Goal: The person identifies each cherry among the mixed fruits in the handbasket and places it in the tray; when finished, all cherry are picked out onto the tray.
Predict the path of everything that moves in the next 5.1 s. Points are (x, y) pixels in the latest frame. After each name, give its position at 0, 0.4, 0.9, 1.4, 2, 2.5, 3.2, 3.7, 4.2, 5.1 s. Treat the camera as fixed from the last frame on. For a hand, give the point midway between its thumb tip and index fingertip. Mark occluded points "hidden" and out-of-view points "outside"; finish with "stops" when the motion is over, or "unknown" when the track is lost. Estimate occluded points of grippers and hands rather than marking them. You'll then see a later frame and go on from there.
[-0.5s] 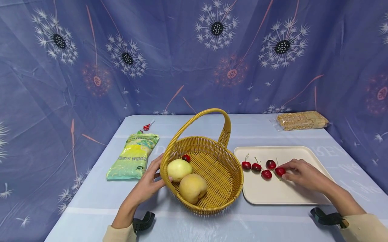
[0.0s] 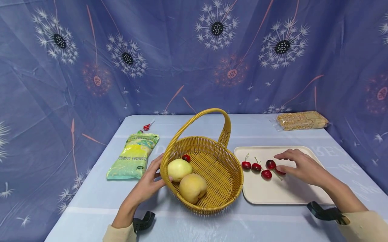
red cherry: (186, 158) (186, 158) (186, 158) (186, 158) (186, 158) (188, 159) (194, 159) (198, 154) (232, 149) (262, 155)
right hand: (278, 164) (258, 156) (224, 152) (195, 151) (187, 156) (186, 163) (193, 162) (197, 157) (231, 152) (263, 156)

